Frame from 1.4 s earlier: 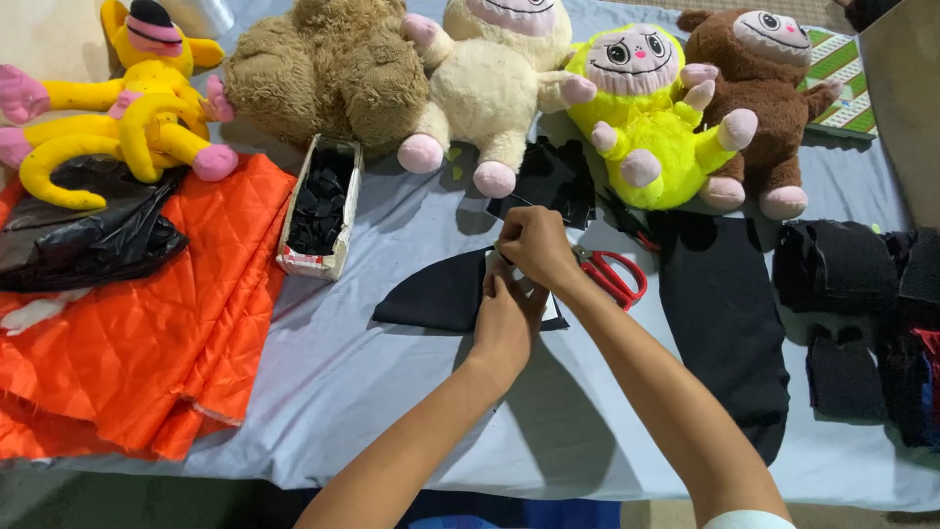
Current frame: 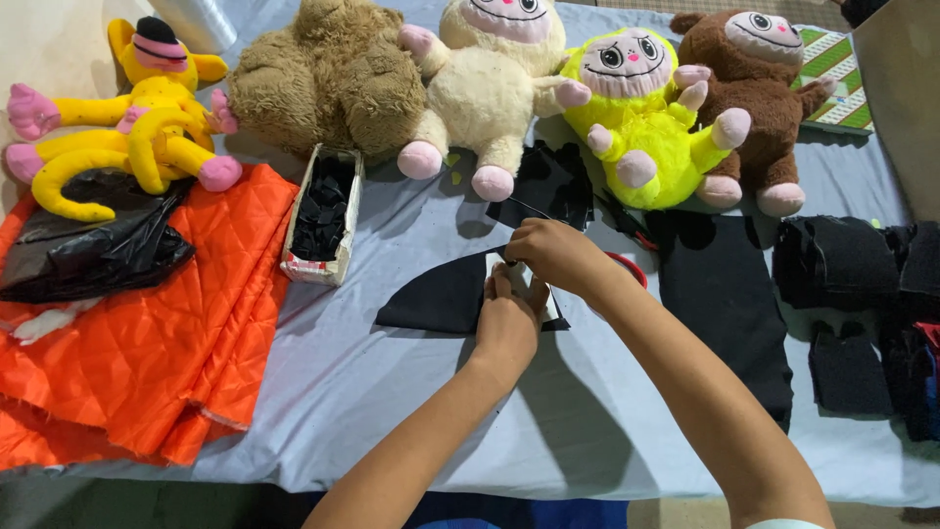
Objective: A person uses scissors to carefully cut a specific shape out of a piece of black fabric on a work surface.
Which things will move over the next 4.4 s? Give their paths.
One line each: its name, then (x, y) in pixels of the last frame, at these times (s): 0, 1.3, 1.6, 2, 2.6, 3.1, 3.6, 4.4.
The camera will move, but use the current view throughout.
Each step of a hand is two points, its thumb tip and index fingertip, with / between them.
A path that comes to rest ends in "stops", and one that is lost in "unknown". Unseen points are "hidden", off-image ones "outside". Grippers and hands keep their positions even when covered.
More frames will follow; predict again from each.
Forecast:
left hand: (524, 323)/(526, 295) (537, 309)/(536, 278) (539, 310)/(537, 277) (543, 310)/(536, 279) (539, 309)/(536, 279) (534, 302)/(535, 281) (499, 289)/(534, 277) (490, 311)/(535, 278)
right hand: (524, 261)/(509, 263) (559, 285)/(555, 279) (557, 275)/(553, 271) (565, 295)/(558, 290) (564, 294)/(555, 287) (591, 300)/(579, 291) (525, 335)/(513, 337) (556, 325)/(548, 330)

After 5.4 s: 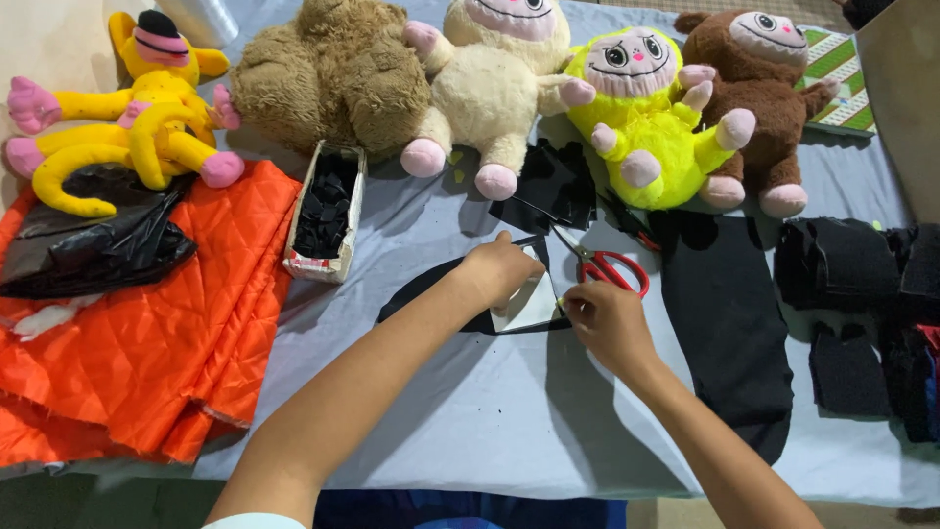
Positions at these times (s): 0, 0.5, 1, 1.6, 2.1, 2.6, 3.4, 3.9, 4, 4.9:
small yellow chalk: (560, 304) hidden hidden (527, 300) (513, 293) (535, 285) (547, 234) (491, 255) (496, 252) hidden
left hand: (489, 311)/(533, 279) (491, 313)/(535, 278) (493, 308)/(532, 277) (496, 316)/(536, 276) (508, 304)/(514, 286) (501, 309)/(525, 285) (520, 317)/(522, 305) (516, 331)/(520, 307) (520, 330)/(522, 305) (523, 323)/(521, 327)
right hand: (575, 311)/(565, 299) (581, 306)/(566, 299) (513, 337)/(505, 339) (533, 301)/(530, 296) (522, 293)/(521, 286) (541, 287)/(541, 278) (558, 233)/(553, 219) (502, 245)/(491, 244) (504, 243)/(494, 243) (497, 247)/(485, 249)

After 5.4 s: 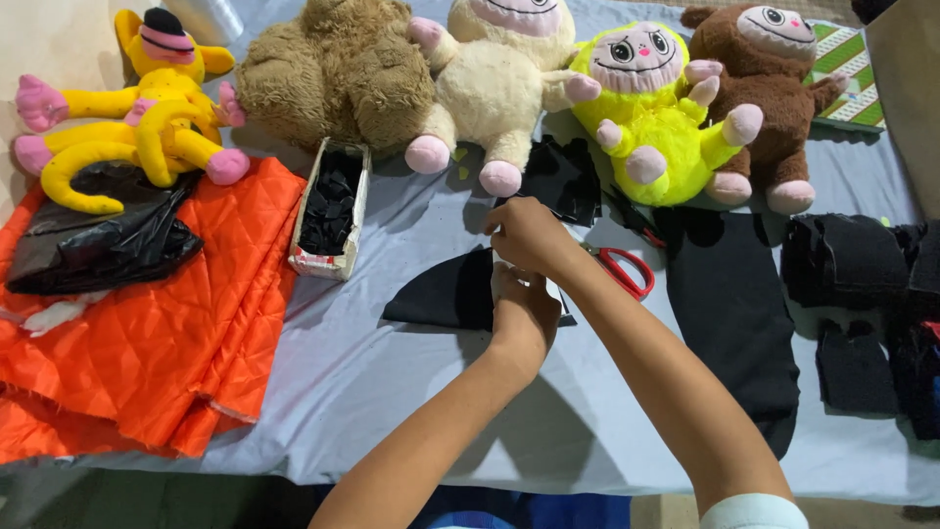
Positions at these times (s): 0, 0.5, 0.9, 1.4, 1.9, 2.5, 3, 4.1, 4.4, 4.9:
left hand: (523, 327)/(523, 313) (530, 332)/(526, 317) (536, 329)/(519, 296) (545, 324)/(532, 297) (537, 330)/(534, 296) (530, 340)/(532, 323) (544, 327)/(537, 286) (538, 336)/(535, 304) (529, 343)/(532, 318) (524, 346)/(533, 320)
right hand: (496, 240)/(487, 237) (492, 265)/(490, 262) (489, 271)/(489, 264) (500, 255)/(499, 250) (503, 229)/(498, 234) (500, 278)/(493, 276) (507, 249)/(502, 248) (495, 268)/(489, 268) (498, 276)/(494, 277) (500, 277)/(494, 276)

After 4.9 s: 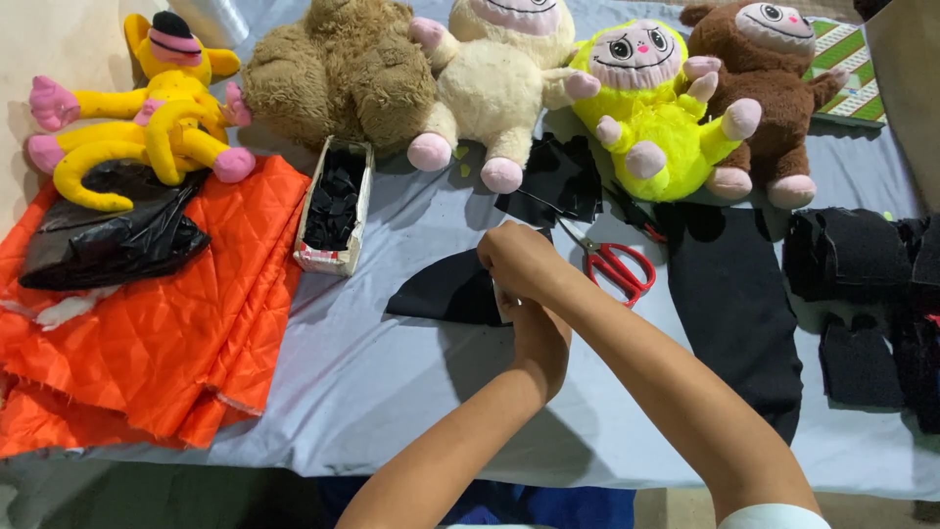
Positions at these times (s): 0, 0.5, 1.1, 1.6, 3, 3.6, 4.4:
white paper template: (504, 300) (504, 300) (504, 300) (504, 300) (504, 300) (504, 300) (458, 199)
left hand: (526, 341)/(535, 315) (531, 340)/(540, 317) (531, 344)/(540, 317) (533, 340)/(542, 317) (533, 332)/(541, 320) (537, 337)/(537, 313) (456, 216)/(457, 213)
right hand: (502, 271)/(496, 270) (507, 276)/(500, 280) (511, 304)/(497, 310) (503, 301)/(490, 302) (502, 303)/(485, 298) (510, 277)/(488, 260) (563, 237)/(565, 230)

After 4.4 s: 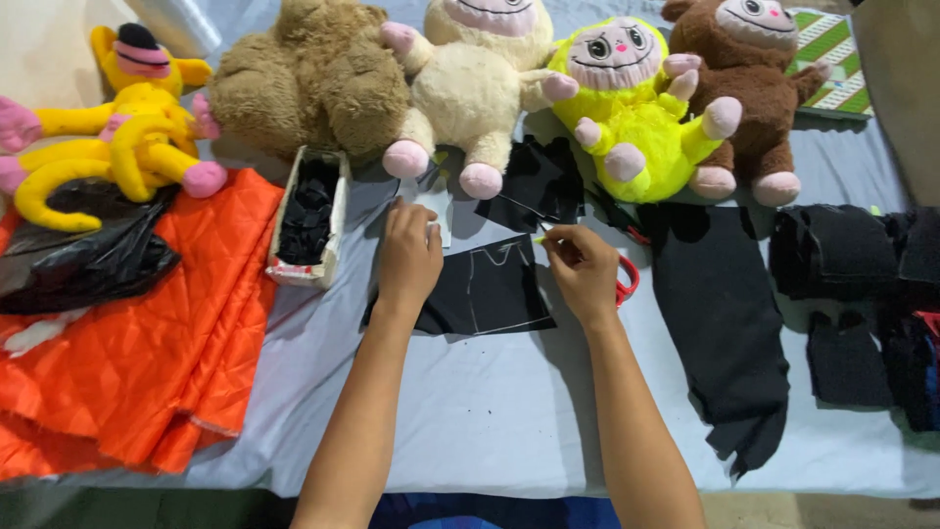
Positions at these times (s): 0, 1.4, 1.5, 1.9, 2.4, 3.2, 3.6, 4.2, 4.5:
small yellow chalk: (542, 241) (472, 286) (473, 288) (474, 296) (475, 297) (478, 303) (479, 307) (476, 307) (487, 293)
left hand: (435, 223)/(436, 220) (473, 255)/(471, 246) stops
right hand: (544, 242)/(545, 235) (476, 280)/(472, 275) (479, 282)/(473, 276) (478, 290)/(471, 283) (481, 291)/(474, 283) (480, 296)/(474, 290) (482, 300)/(471, 292) (480, 302)/(470, 293) (495, 292)/(487, 283)

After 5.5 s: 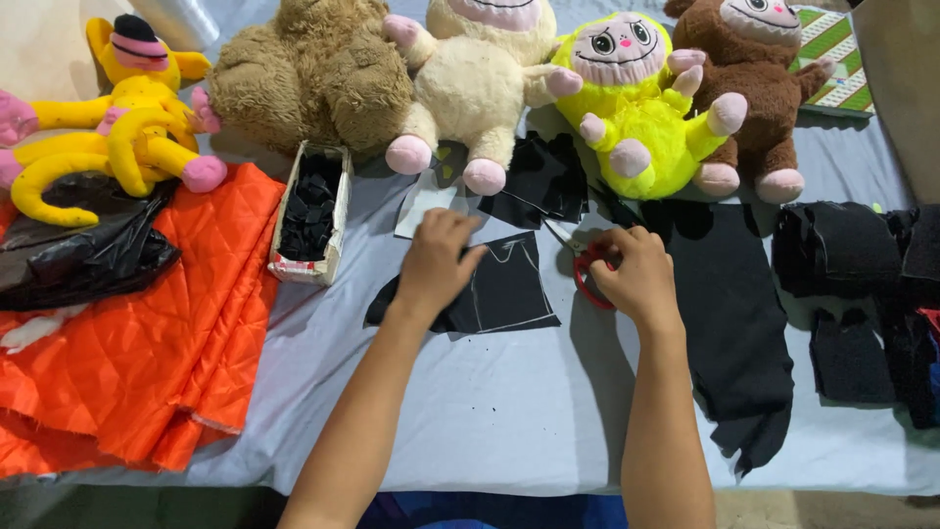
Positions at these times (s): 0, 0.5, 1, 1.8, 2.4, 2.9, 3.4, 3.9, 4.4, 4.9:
chalk-marked black fabric piece: (479, 292) (490, 292) (489, 291) (487, 255) (502, 274) (503, 276) (478, 244) stops
small yellow chalk: (463, 244) (449, 220) (449, 220) (449, 220) (449, 220) (449, 220) hidden hidden hidden hidden
red-handled scissors: (585, 259) (590, 258) (564, 250) (524, 258) (554, 253) (554, 249) (534, 261) (515, 279) stops
left hand: (483, 249)/(479, 223) (499, 263)/(498, 248) (499, 254)/(495, 244) (460, 228)/(469, 191) (502, 244)/(511, 223) (510, 248)/(519, 228) (474, 228)/(463, 187) (488, 255)/(467, 182) (497, 258)/(477, 188) (495, 256)/(471, 178)
right hand: (599, 264)/(598, 246) (586, 276)/(591, 247) (569, 268)/(551, 243) (511, 259)/(509, 253) (519, 253)/(534, 240) (519, 247)/(533, 233) (514, 255)/(503, 245) (499, 278)/(484, 286) (494, 286)/(487, 283) (496, 288)/(486, 272)

